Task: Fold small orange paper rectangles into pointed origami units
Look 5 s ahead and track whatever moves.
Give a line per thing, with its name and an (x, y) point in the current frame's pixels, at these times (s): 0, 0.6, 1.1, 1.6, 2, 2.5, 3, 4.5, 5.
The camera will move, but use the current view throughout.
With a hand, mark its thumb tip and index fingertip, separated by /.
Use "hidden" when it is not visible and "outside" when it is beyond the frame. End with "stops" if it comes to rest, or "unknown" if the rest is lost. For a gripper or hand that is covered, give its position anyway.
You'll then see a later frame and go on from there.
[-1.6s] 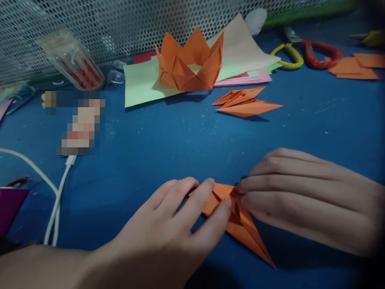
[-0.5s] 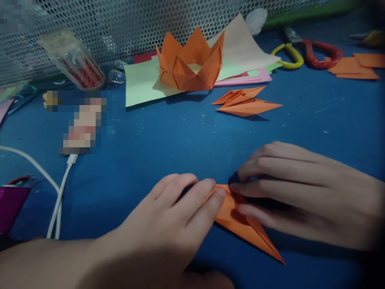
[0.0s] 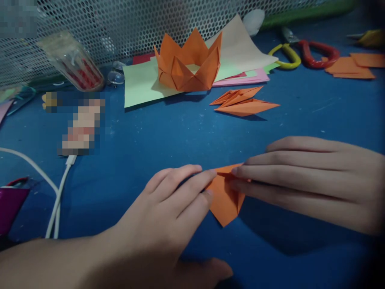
orange folded paper unit: (226, 193) (227, 186) (224, 181) stops
left hand: (227, 258)/(210, 197) (217, 231)/(220, 200) (210, 220)/(219, 202) (211, 222)/(220, 209) (196, 214)/(218, 204) (204, 216)/(219, 203) (199, 210)/(217, 205) (203, 218)/(212, 206) (207, 240)/(215, 207)
right hand: (267, 189)/(235, 198) (256, 197)/(242, 206) (234, 186)/(243, 201) (234, 186)/(239, 195) (231, 191)/(241, 204) (232, 187)/(240, 203) (229, 185)/(234, 194) (244, 189)/(240, 204) (268, 206)/(229, 205)

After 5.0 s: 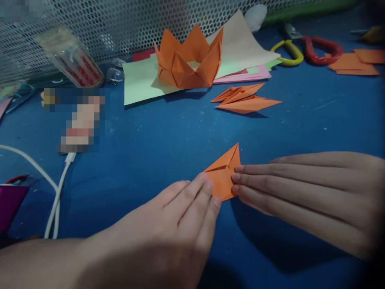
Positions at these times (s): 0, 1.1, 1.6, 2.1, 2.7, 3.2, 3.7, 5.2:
left hand: (207, 237)/(215, 204) (210, 220)/(219, 204) (212, 216)/(215, 212) (211, 208)/(222, 200) (214, 228)/(230, 209) (211, 228)/(223, 202) (211, 221)/(216, 206) (215, 227)/(208, 219)
right hand: (269, 203)/(229, 203) (267, 203)/(230, 201) (245, 183)/(231, 192) (222, 178)/(229, 190) (248, 183)/(231, 194) (239, 184)/(232, 193) (226, 181)/(231, 194) (229, 167)/(245, 173)

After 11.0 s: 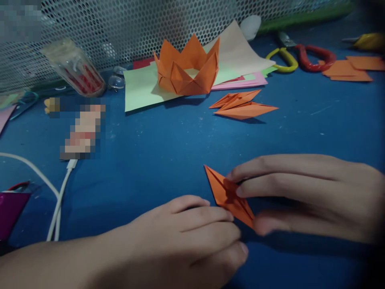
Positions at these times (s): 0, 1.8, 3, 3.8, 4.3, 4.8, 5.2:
orange folded paper unit: (229, 198) (214, 183) (211, 181) (211, 181) (209, 179) (213, 181) (214, 182)
left hand: (232, 258)/(240, 253) (207, 181)/(197, 194) (189, 175)/(192, 194) (174, 173)/(181, 190) (178, 195)/(196, 195) (191, 218)/(197, 199) (166, 212)/(189, 193)
right hand: (255, 222)/(231, 204) (225, 192)/(228, 210) (227, 188)/(205, 197) stops

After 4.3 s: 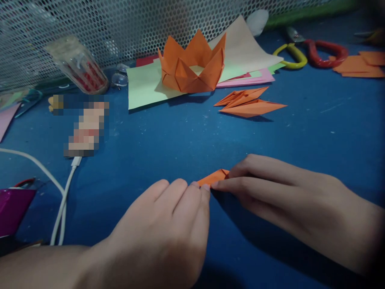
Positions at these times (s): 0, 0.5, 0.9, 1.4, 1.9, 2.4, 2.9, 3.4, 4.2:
orange folded paper unit: (217, 177) (220, 179) (221, 180) (218, 181) (218, 179) (221, 183) (221, 189) (221, 193) (220, 195)
left hand: (187, 193)/(202, 193) (199, 216)/(203, 198) (173, 210)/(195, 192) (186, 177)/(187, 192) (196, 175)/(202, 188) (205, 179)/(210, 189) (203, 181)/(213, 186) (198, 184)/(215, 189) (203, 183)/(200, 200)

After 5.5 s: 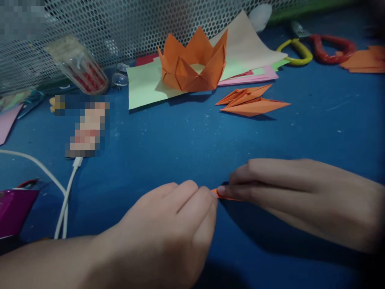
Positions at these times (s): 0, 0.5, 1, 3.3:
orange folded paper unit: (218, 193) (227, 193) (225, 193) (231, 164)
stack of colored paper sheets: (211, 73) (211, 73) (211, 73) (192, 60)
left hand: (202, 204)/(204, 222) (215, 208)/(210, 215) (216, 219)/(211, 212) (181, 81)/(180, 68)

